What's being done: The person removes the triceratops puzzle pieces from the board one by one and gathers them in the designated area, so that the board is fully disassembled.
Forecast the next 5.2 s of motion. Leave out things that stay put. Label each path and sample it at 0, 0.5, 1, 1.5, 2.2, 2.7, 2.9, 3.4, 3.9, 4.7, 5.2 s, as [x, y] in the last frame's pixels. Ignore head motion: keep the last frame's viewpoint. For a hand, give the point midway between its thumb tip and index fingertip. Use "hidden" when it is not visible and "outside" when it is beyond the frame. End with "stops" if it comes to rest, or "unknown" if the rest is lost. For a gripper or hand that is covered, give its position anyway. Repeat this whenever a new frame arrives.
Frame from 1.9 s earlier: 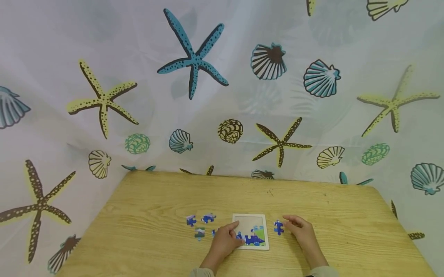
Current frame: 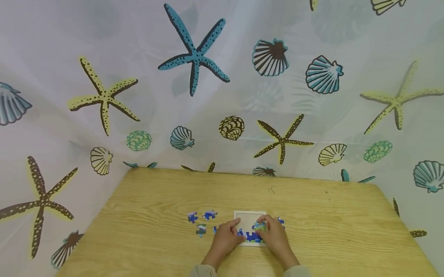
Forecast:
light blue and green puzzle piece: [259, 226] [260, 226] [267, 222] [291, 222] [291, 225] stops
right hand: [241, 217] [243, 217] [251, 211] [276, 211] [276, 212] [277, 212] [277, 212] [269, 210] [237, 218] [228, 224] [228, 225]

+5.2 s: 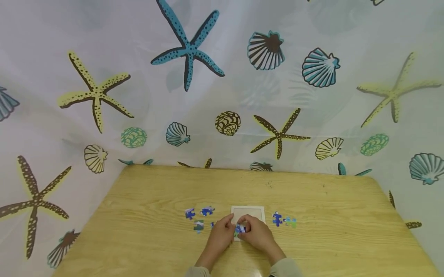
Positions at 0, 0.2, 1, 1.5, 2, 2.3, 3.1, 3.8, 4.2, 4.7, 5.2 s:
blue and green corner puzzle piece: [240, 229] [239, 229] [239, 230] [255, 224] [290, 237] stops
left hand: [222, 211] [223, 213] [226, 218] [227, 218] [227, 218] [227, 218] [227, 218] [230, 215] [236, 221] stops
right hand: [225, 220] [225, 220] [227, 218] [242, 210] [271, 220] [269, 221] [253, 217] [242, 219] [242, 219] [241, 219] [241, 225]

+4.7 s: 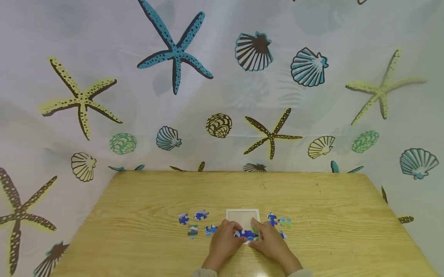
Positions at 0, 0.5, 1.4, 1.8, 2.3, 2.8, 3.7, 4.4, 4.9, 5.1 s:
dark blue puzzle piece: [243, 235] [243, 235] [241, 232] [221, 235] [188, 247] stops
left hand: [231, 226] [230, 225] [224, 220] [206, 223] [176, 232] [177, 230] [236, 225] stops

